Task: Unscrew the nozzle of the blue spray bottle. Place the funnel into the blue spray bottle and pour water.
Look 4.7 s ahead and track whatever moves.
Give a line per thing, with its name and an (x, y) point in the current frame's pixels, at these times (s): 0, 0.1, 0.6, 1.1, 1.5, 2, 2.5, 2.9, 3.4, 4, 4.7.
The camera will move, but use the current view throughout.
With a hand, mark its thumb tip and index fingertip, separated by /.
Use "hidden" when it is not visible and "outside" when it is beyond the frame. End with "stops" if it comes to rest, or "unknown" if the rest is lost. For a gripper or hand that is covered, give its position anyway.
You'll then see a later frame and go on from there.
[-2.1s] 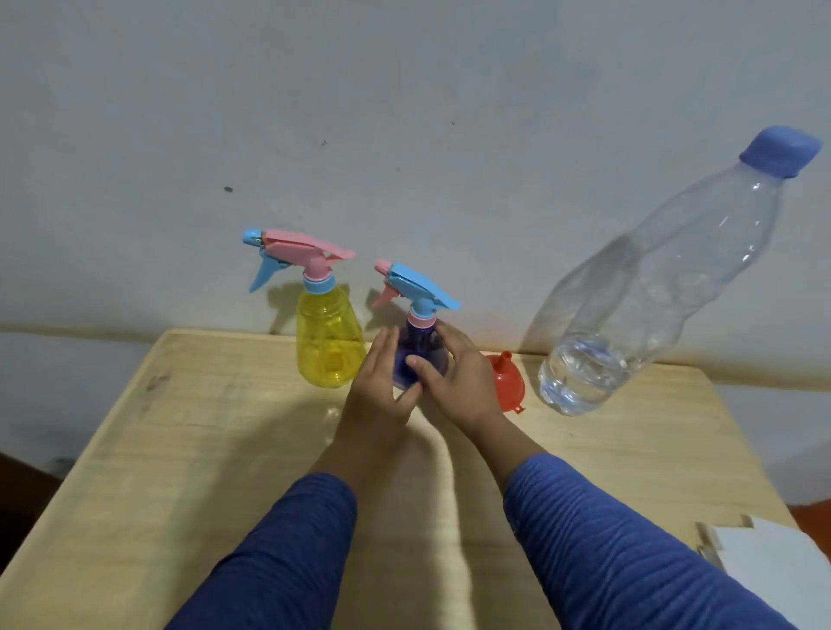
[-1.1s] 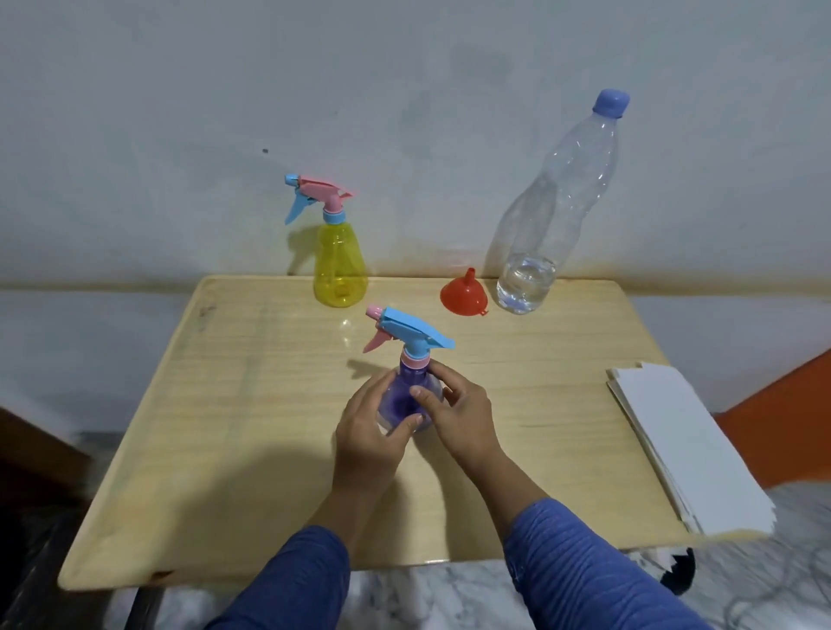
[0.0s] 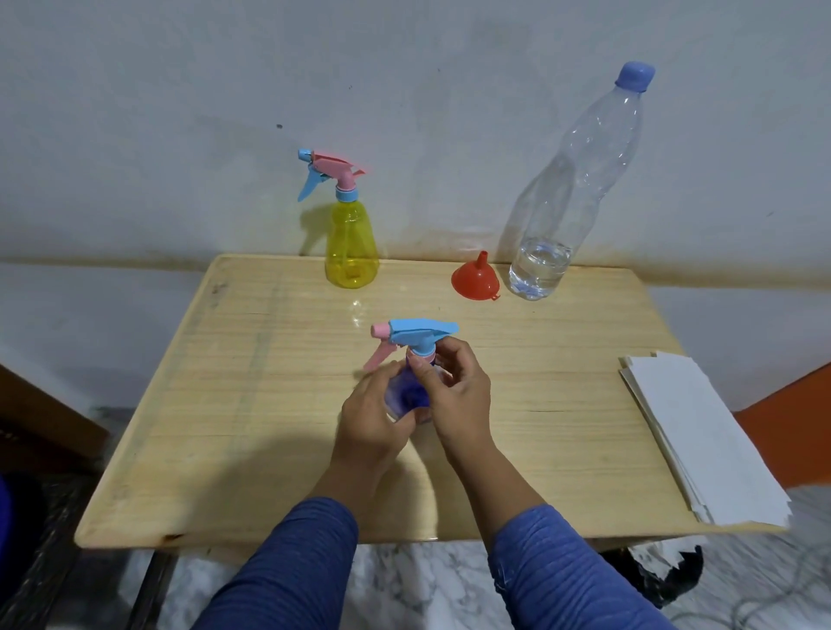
blue spray nozzle with pink trigger: (417, 334) (417, 334) (419, 334) (423, 339) (422, 339) (405, 311) (440, 172) (473, 349) (465, 360) stops
right hand: (413, 359)/(422, 343) (418, 361)/(421, 341) (409, 367)/(434, 340) (415, 370)/(429, 328) (419, 363)/(419, 329) (401, 334)/(423, 320) (435, 208)/(463, 209) (475, 357)/(494, 370) (487, 350)/(509, 337) (456, 287)/(489, 262) (465, 301)/(492, 262)

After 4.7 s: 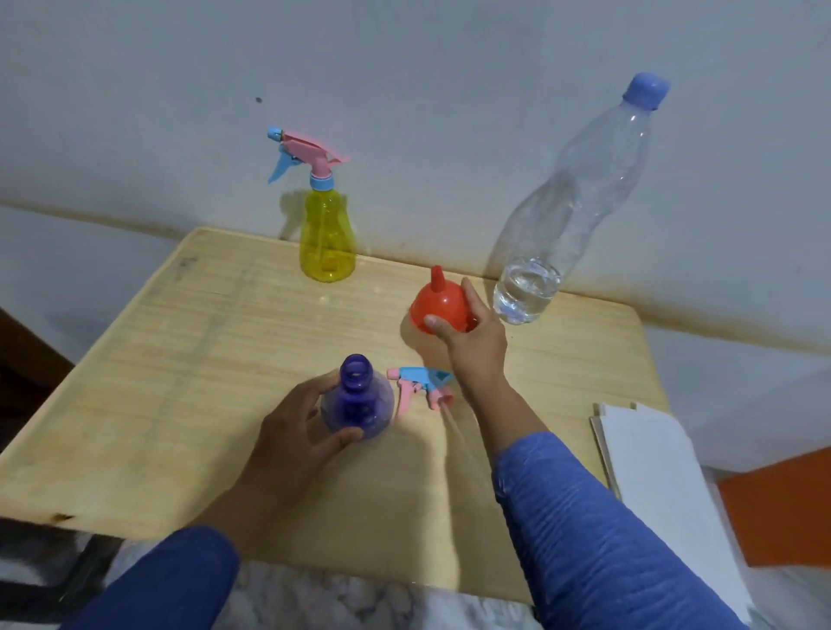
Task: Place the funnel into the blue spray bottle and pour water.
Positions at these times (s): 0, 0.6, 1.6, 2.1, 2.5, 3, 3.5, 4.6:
purple-blue spray bottle body: (357, 399) (347, 406) (340, 411) (341, 413) (364, 406) stops
red funnel: (440, 304) (399, 336) (350, 338) (347, 347) stops
large clear plastic water bottle: (579, 208) (579, 208) (579, 208) (579, 208) (579, 208) (579, 208) (579, 208) (625, 310)
blue bottle cap: (645, 91) (645, 91) (645, 91) (645, 91) (645, 91) (645, 91) (645, 91) (747, 148)
left hand: (362, 432)/(345, 377) (359, 434)/(344, 376) (359, 430)/(345, 382) (359, 430)/(344, 378) (334, 423)/(301, 346) (311, 243)/(282, 209) (605, 147)/(571, 81) (745, 249)/(655, 175)
right hand: (424, 317)/(465, 279) (404, 359)/(410, 295) (336, 381)/(335, 350) (361, 368)/(367, 309) (392, 303)/(391, 271) (523, 247)/(531, 244) (704, 112)/(707, 60) (725, 171)/(722, 143)

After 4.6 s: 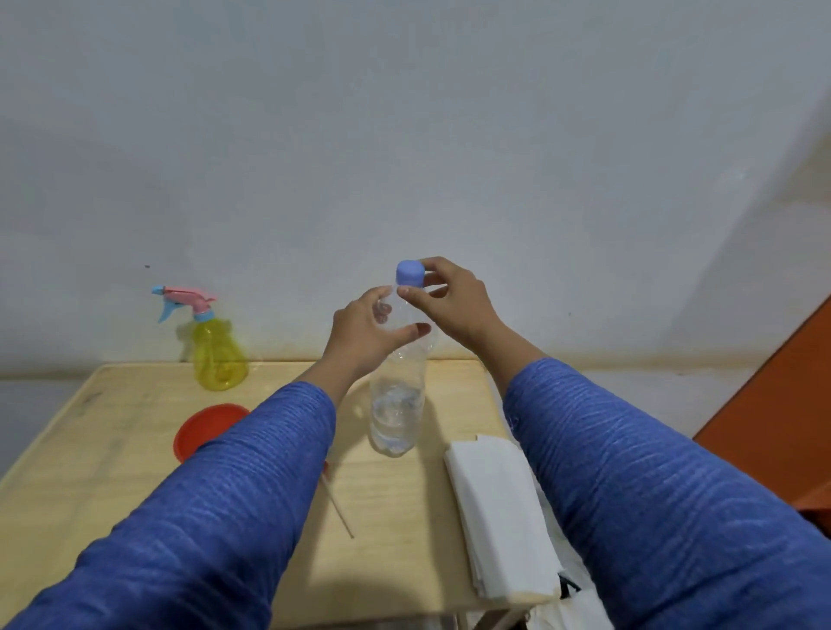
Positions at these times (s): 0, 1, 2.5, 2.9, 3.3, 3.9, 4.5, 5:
large clear plastic water bottle: (401, 368) (385, 404) (385, 394) (386, 395) (384, 392) (333, 409) (358, 420) (350, 413)
blue bottle cap: (410, 273) (394, 313) (424, 519) (420, 525) stops
left hand: (430, 323)/(392, 286) (413, 370)/(376, 323) (409, 373)/(365, 324) (394, 383)/(345, 337) (287, 512)/(258, 498) (251, 483)/(206, 463) (252, 483)/(217, 472) (253, 482)/(217, 473)
right hand: (398, 287)/(408, 268) (384, 318)/(386, 296) (423, 528)/(420, 521) (385, 447)/(432, 387) (348, 403)/(423, 330) (311, 422)/(294, 337) (338, 437)/(268, 378) (340, 430)/(256, 382)

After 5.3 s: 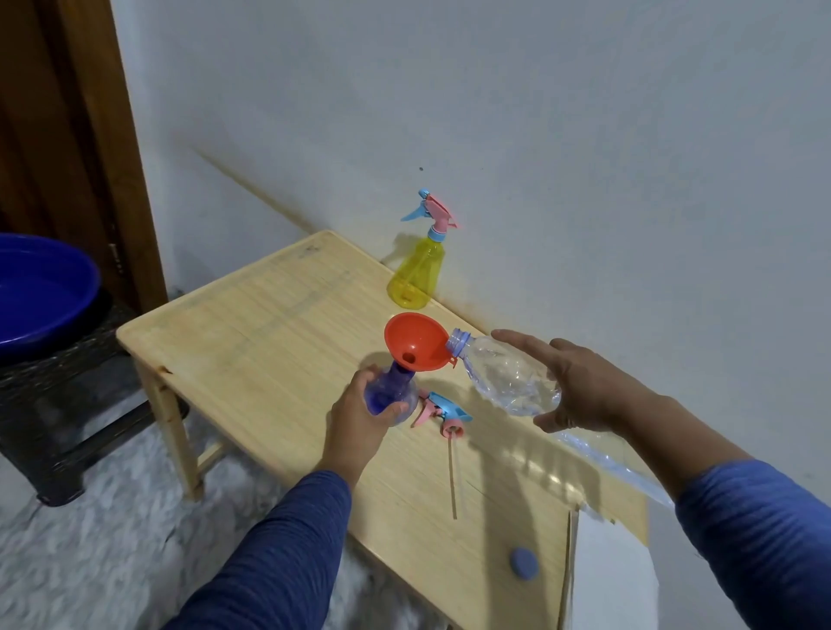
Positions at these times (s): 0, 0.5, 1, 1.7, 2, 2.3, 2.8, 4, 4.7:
purple-blue spray bottle body: (391, 394) (393, 393) (393, 393) (396, 394) (402, 395) (404, 396) (403, 393) (386, 375) (396, 366)
red funnel: (418, 342) (418, 342) (418, 342) (418, 342) (418, 342) (418, 342) (418, 342) (419, 331) (447, 345)
large clear plastic water bottle: (556, 408) (557, 406) (559, 402) (563, 417) (603, 413) (614, 423) (624, 434) (628, 427) (628, 427)
left hand: (406, 403)/(384, 373) (407, 404)/(383, 374) (407, 404)/(383, 373) (406, 405)/(383, 373) (406, 404)/(383, 374) (404, 406)/(383, 376) (405, 407)/(386, 379) (394, 414)/(395, 373) (401, 408)/(401, 367)
right hand: (530, 419)/(501, 326) (536, 418)/(498, 327) (541, 414)/(497, 323) (523, 415)/(541, 315) (570, 397)/(671, 330) (581, 409)/(713, 373) (593, 429)/(749, 432) (433, 376)/(427, 360) (470, 362)/(460, 360)

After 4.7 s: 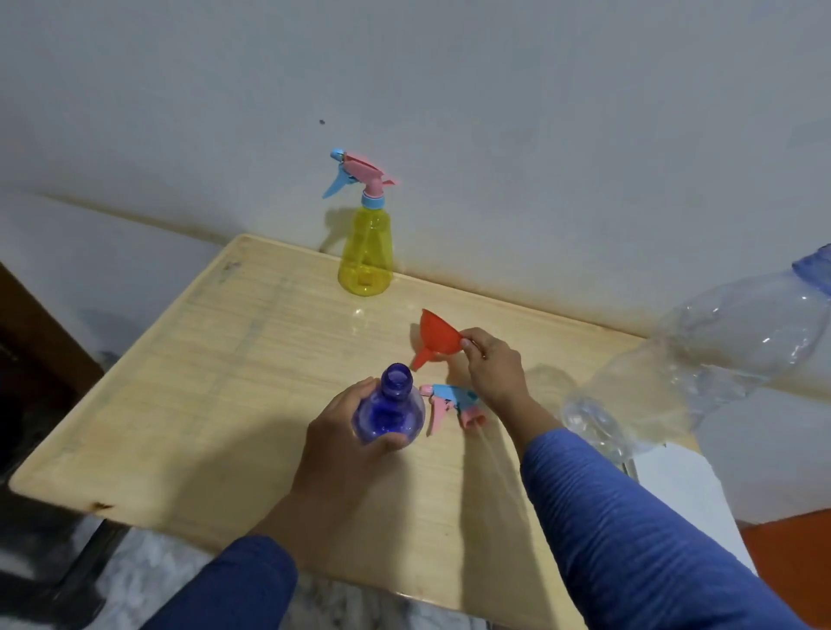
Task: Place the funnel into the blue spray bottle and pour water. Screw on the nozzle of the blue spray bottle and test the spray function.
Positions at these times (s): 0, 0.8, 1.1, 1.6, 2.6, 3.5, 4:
blue spray nozzle with pink trigger: (454, 397) (444, 409) (466, 391) (471, 210) (390, 355) (407, 346) (412, 347)
red funnel: (438, 338) (434, 355) stops
left hand: (413, 437)/(393, 382) (405, 439)/(381, 382) (405, 440)/(384, 383) (405, 440)/(383, 382) (394, 434)/(380, 387) (386, 438)/(386, 384) (405, 440)/(385, 381)
right hand: (466, 340)/(454, 339) (433, 414)/(475, 395) (456, 404)/(486, 382) (450, 229)/(496, 196) (377, 372)/(430, 324) (377, 381)/(402, 349) (392, 381)/(399, 358)

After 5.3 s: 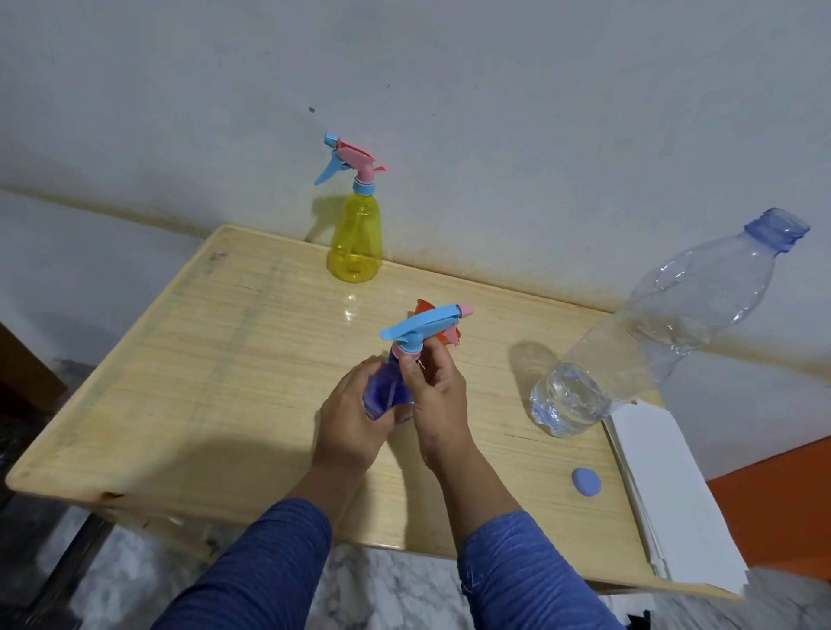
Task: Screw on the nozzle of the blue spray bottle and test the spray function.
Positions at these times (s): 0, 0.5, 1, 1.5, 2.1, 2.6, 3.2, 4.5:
left hand: (408, 409)/(384, 356) (380, 394)/(382, 356) (379, 390)/(382, 355) (401, 410)/(384, 356) (411, 407)/(387, 355) (413, 407)/(388, 356) (406, 409)/(390, 359) (403, 409)/(386, 359)
right hand: (400, 352)/(399, 332) (397, 349)/(406, 331) (394, 349)/(413, 322) (398, 347)/(411, 334) (395, 354)/(405, 330) (395, 351)/(399, 338) (378, 348)/(406, 330) (388, 358)/(401, 332)

